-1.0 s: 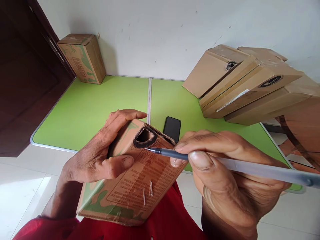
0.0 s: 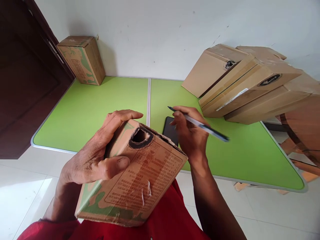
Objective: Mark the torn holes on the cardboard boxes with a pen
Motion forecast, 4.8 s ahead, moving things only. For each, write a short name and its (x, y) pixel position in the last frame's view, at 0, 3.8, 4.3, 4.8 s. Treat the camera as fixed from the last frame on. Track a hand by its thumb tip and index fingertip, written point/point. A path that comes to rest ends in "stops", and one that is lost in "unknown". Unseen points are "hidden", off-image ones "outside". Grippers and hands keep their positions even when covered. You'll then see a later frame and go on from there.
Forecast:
cardboard box with green print and text: (131, 175) hidden hidden (116, 120)
gray and black pen: (198, 124) (155, 128) stops
black smartphone: (170, 131) (170, 131) (169, 128) (179, 131)
right hand: (173, 113)/(169, 111) (175, 133)/(174, 132) (159, 132)/(174, 127) (176, 132)/(174, 130)

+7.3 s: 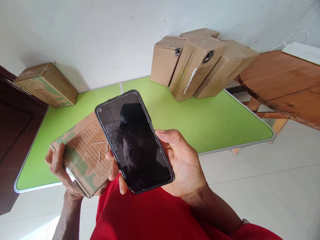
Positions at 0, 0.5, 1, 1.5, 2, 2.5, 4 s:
cardboard box with green print and text: (85, 153) (86, 148) (91, 142) (92, 137) (99, 137) (76, 142) (77, 104)
black smartphone: (134, 142) (140, 136) (152, 131) (155, 122) (158, 129) stops
left hand: (109, 175)/(62, 145) (107, 172)/(61, 145) (106, 169)/(63, 136) (103, 165)/(56, 135) (100, 171)/(56, 143) (73, 173)/(19, 157) (127, 73)/(109, 54)
right hand: (155, 129)/(141, 150) (165, 124)/(143, 140) (165, 118)/(141, 130) (153, 118)/(149, 121) (155, 127)/(156, 125) (156, 119)/(162, 119) (193, 82)/(211, 73)

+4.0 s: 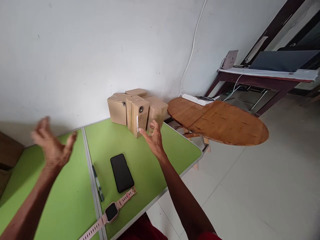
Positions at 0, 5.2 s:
narrow plain cardboard box with a hole: (137, 115) (53, 190)
right hand: (139, 128)/(150, 119) (75, 205)/(76, 181)

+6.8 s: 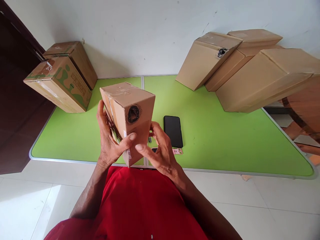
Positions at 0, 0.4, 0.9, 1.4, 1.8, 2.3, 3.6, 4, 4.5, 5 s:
narrow plain cardboard box with a hole: (129, 119) (141, 123) (144, 126) (140, 127) (141, 128) (145, 128) (147, 128) (128, 136) (116, 143) (118, 145)
left hand: (138, 143)/(106, 99) (148, 153)/(119, 104) (151, 157)/(122, 105) (137, 139)/(123, 104) (137, 142)/(124, 105) (150, 146)/(123, 105) (142, 147)/(124, 103) (120, 130)/(116, 101) (102, 130)/(96, 103) (100, 141)/(104, 117)
right hand: (133, 142)/(140, 128) (152, 127)/(145, 119) (154, 127)/(150, 125) (141, 135)/(144, 125) (142, 136)/(149, 127) (141, 136)/(155, 122) (147, 134)/(159, 123) (135, 138)/(143, 117) (200, 126)/(195, 123) (159, 124)/(148, 123)

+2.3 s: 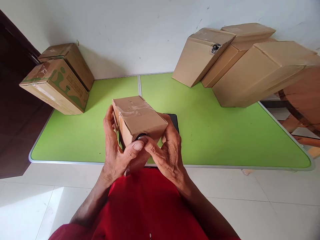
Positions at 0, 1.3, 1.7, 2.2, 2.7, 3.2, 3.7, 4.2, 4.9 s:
gray and black pen: hidden hidden hidden (148, 125) (148, 125) (163, 94) (146, 123) (156, 133) (176, 127)
narrow plain cardboard box with a hole: (138, 127) (140, 127) (123, 135) (112, 142) (115, 145) (126, 147) (131, 145) stops
left hand: (143, 144)/(117, 104) (135, 145)/(117, 103) (114, 130)/(110, 102) (95, 130)/(91, 104) (97, 141)/(101, 118) (119, 143)/(115, 117) (132, 146)/(115, 109) (132, 143)/(115, 111) (131, 140)/(117, 112)
right hand: (135, 134)/(149, 120) (141, 133)/(152, 121) (128, 136)/(136, 115) (195, 123)/(191, 120) (156, 123)/(145, 122) (160, 99)/(155, 102) (129, 133)/(120, 128) (130, 132)/(127, 132) (135, 123)/(131, 121)

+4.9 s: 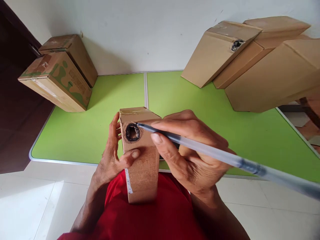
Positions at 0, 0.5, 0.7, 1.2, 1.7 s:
black smartphone: (183, 132) (183, 132) (183, 132) (183, 132) (177, 129)
narrow plain cardboard box with a hole: (141, 155) (125, 154) (125, 153) (128, 156) (126, 157)
left hand: (140, 149)/(123, 114) (116, 145)/(116, 125) (113, 142)/(116, 126) (117, 143)/(119, 125) (114, 143)/(115, 122)
right hand: (149, 133)/(147, 133) (170, 113)/(161, 112) (166, 114)/(158, 115) (169, 130)/(182, 126) (169, 128)/(174, 127)

